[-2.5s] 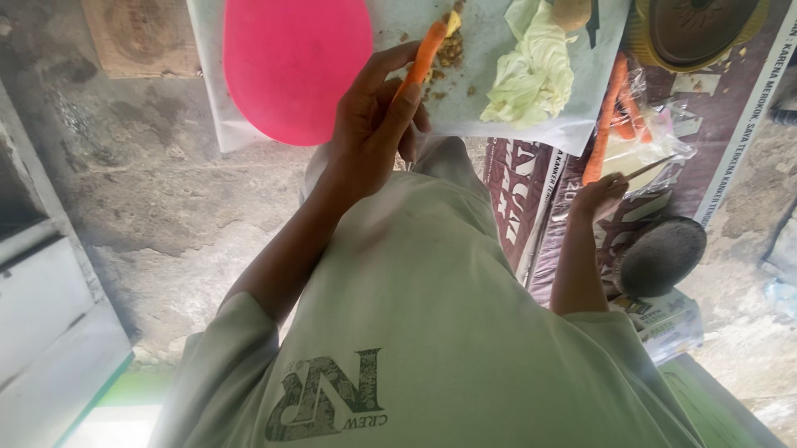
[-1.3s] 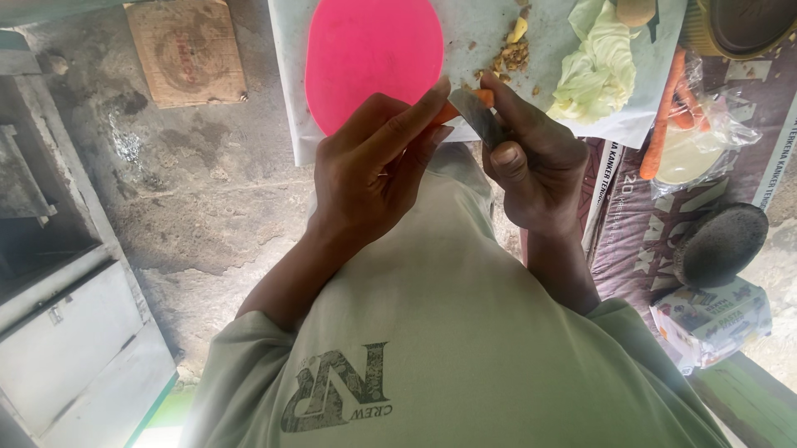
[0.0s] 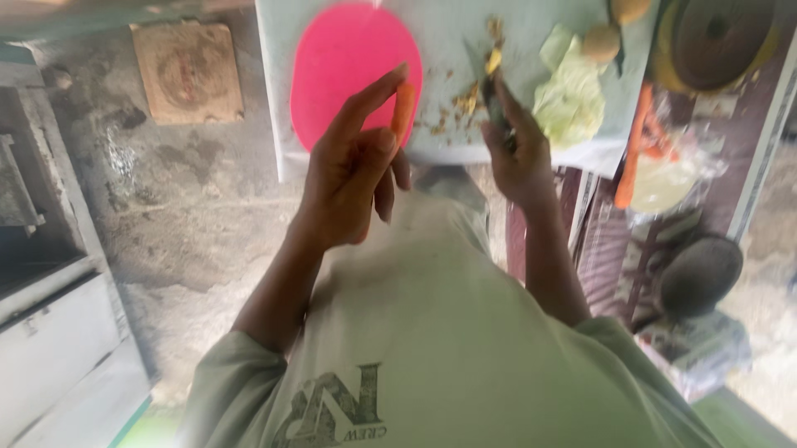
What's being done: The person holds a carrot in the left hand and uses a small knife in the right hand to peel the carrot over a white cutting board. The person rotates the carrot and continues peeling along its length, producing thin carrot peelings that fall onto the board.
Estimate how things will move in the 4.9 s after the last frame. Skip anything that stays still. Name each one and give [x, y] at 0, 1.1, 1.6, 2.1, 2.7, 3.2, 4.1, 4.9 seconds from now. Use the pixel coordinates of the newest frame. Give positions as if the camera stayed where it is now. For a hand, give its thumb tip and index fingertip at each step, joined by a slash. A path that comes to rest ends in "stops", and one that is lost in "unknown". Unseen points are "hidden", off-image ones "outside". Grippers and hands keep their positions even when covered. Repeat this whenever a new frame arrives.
orange carrot: [398, 124] [373, 217] [379, 211] [391, 205] [381, 196] [387, 184] [406, 176] [397, 142]
small steel knife: [491, 97] [446, 164] [447, 166] [442, 161] [473, 82] [468, 154] [458, 153] [488, 99]
left hand: [386, 134]/[396, 80] [368, 169]/[403, 98] [383, 167]/[401, 145] [393, 172]/[408, 155] [384, 155]/[419, 143] [374, 123]/[420, 152] [398, 136]/[435, 149] [382, 144]/[403, 78]
right hand: [485, 124]/[502, 79] [460, 186]/[438, 100] [463, 193]/[438, 119] [458, 188]/[447, 123] [486, 124]/[492, 63] [476, 178]/[461, 103] [456, 180]/[458, 103] [492, 139]/[503, 63]

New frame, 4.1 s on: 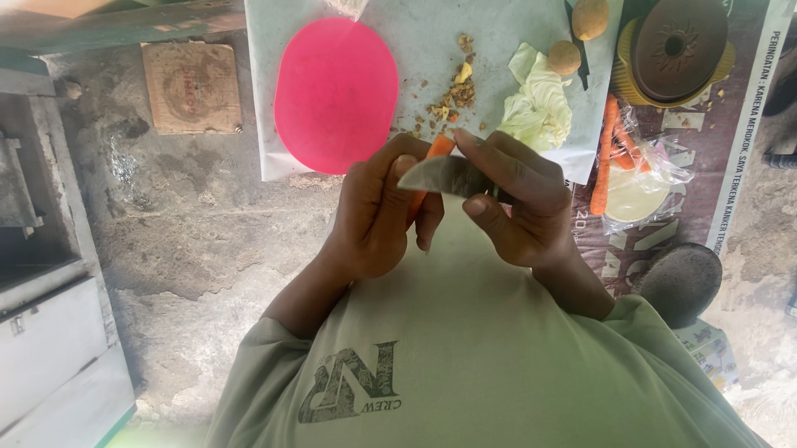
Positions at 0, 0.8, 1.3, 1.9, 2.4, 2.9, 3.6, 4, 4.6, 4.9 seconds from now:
orange carrot: [417, 198] [412, 169] [401, 182] [410, 172] [401, 158] [391, 143] [346, 225] [368, 216] stops
small steel knife: [466, 178] [493, 128] [505, 125] [450, 189] [452, 185] [477, 136] [415, 179] [411, 172] [451, 122] [415, 166]
left hand: [411, 161]/[443, 173] [400, 172]/[418, 110] [389, 150]/[415, 111] [389, 163]/[411, 160] [386, 172]/[409, 157] [394, 151]/[379, 131] [336, 145]/[362, 136] [354, 144]/[382, 145] [358, 139]/[387, 142] [359, 144]/[377, 141]
right hand: [462, 202]/[467, 133] [497, 165]/[507, 97] [510, 158]/[510, 87] [472, 211]/[436, 153] [464, 208]/[446, 155] [492, 169]/[483, 95] [430, 200]/[422, 125] [424, 192]/[417, 124] [452, 153]/[463, 86] [425, 192]/[426, 126]

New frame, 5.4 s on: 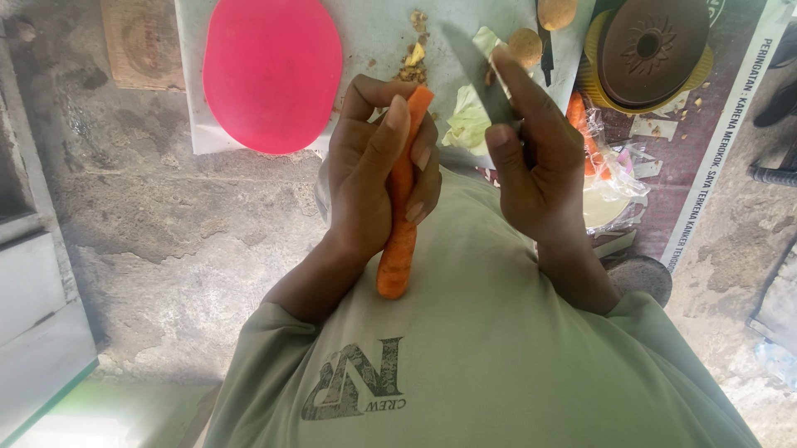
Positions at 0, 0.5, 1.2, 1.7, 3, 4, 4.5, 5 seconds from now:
orange carrot: [402, 194] [412, 201] [426, 175] [426, 172] [424, 181] [424, 180] [424, 185] [413, 186]
small steel knife: [494, 100] [494, 92] [470, 141] [467, 146] [463, 130] [542, 91] [494, 149] [476, 156]
left hand: [397, 111]/[414, 100] [426, 145]/[427, 130] [454, 161]/[447, 135] [453, 165]/[447, 132] [448, 152]/[437, 148] [436, 148]/[451, 131] [437, 151]/[450, 104] [458, 185]/[448, 110]
right hand: [495, 130]/[514, 65] [501, 126]/[508, 64] [478, 169]/[488, 109] [474, 170]/[492, 105] [471, 158]/[484, 98] [534, 121]/[560, 55] [497, 172]/[515, 95] [484, 182]/[491, 110]

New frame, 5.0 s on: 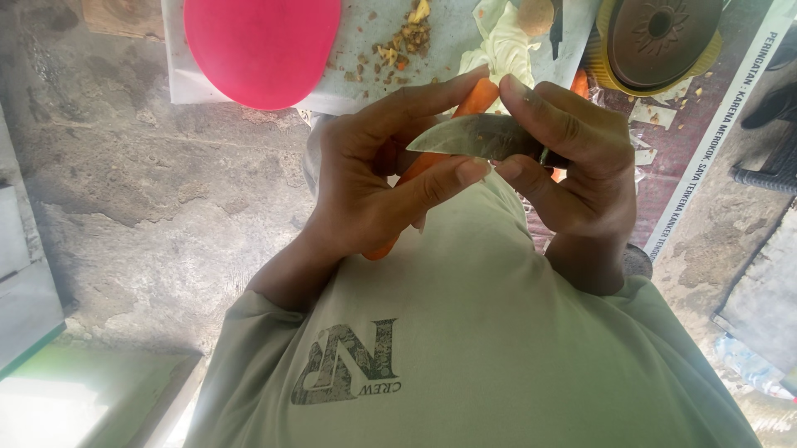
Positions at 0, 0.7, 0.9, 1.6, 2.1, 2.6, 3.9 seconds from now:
orange carrot: [422, 165] [437, 168] [439, 165] [442, 152] [476, 88] [450, 121] [458, 137]
small steel knife: [489, 137] [484, 130] [483, 125] [489, 129] [485, 119] [492, 97] [493, 118]
left hand: [472, 167]/[465, 83] [468, 151]/[472, 103] [465, 143]/[482, 106] [435, 126]/[469, 76] [462, 127]/[460, 106] [461, 128]/[462, 109] [455, 126]/[441, 164]
right hand: [496, 166]/[512, 86] [487, 152]/[515, 93] [489, 144]/[515, 91] [488, 148]/[538, 66] [483, 142]/[536, 64] [495, 125]/[518, 63] [485, 148]/[552, 46]

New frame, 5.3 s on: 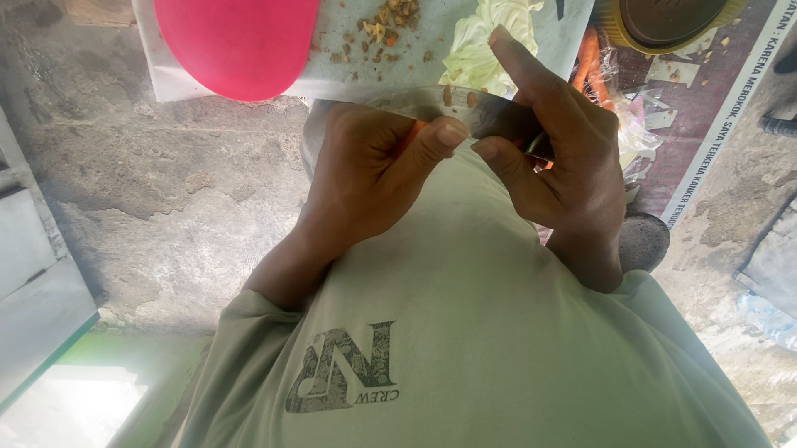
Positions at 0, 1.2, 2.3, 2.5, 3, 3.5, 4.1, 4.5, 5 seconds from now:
orange carrot: [413, 133] [410, 135] [464, 91] [462, 94] [450, 101] [446, 93] [413, 102] [400, 104] [427, 84]
small steel knife: [473, 109] [467, 123] [482, 119] [480, 123] [471, 131] [462, 119] [488, 42] [487, 58] [447, 120]
left hand: [455, 131]/[407, 185] [461, 128]/[433, 156] [443, 128]/[450, 118] [449, 127]/[445, 110] [442, 127]/[432, 110] [441, 125]/[429, 114] [400, 104]/[416, 47] [377, 97]/[407, 69] [401, 113]/[414, 81]
right hand: [473, 139]/[513, 49] [475, 150]/[493, 64] [493, 154]/[487, 85] [495, 161]/[486, 90] [486, 161]/[474, 88] [485, 147]/[472, 89] [505, 79]/[507, 20] [504, 104]/[505, 32] [463, 154]/[489, 54]

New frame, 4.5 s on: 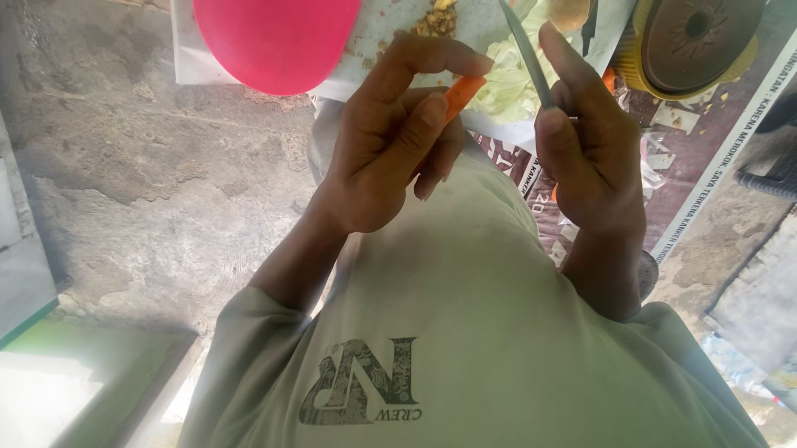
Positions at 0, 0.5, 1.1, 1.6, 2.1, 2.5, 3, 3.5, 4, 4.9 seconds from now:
orange carrot: [453, 103] [482, 86] [519, 144] [525, 130] [549, 143] [567, 116] [561, 105] [546, 109] [545, 110] [526, 117]
small steel knife: [534, 68] [491, 125] [549, 154] [535, 179] [545, 180] [561, 153] [533, 138] [521, 141] [522, 141] [583, 98]
left hand: [433, 94]/[464, 70] [451, 113]/[470, 82] [539, 167]/[560, 97] [523, 173]/[565, 117] [528, 172]/[537, 147] [548, 148]/[550, 129] [554, 157]/[553, 107] [549, 164]/[534, 129] [548, 173]/[522, 109] [544, 131]/[522, 108]
right hand: [549, 115]/[553, 46] [503, 160]/[540, 65] [551, 191]/[601, 119] [534, 213]/[571, 148] [558, 209]/[583, 134] [561, 189]/[595, 107] [538, 168]/[580, 113] [532, 179]/[564, 121] [536, 178]/[567, 120] [569, 151]/[607, 98]

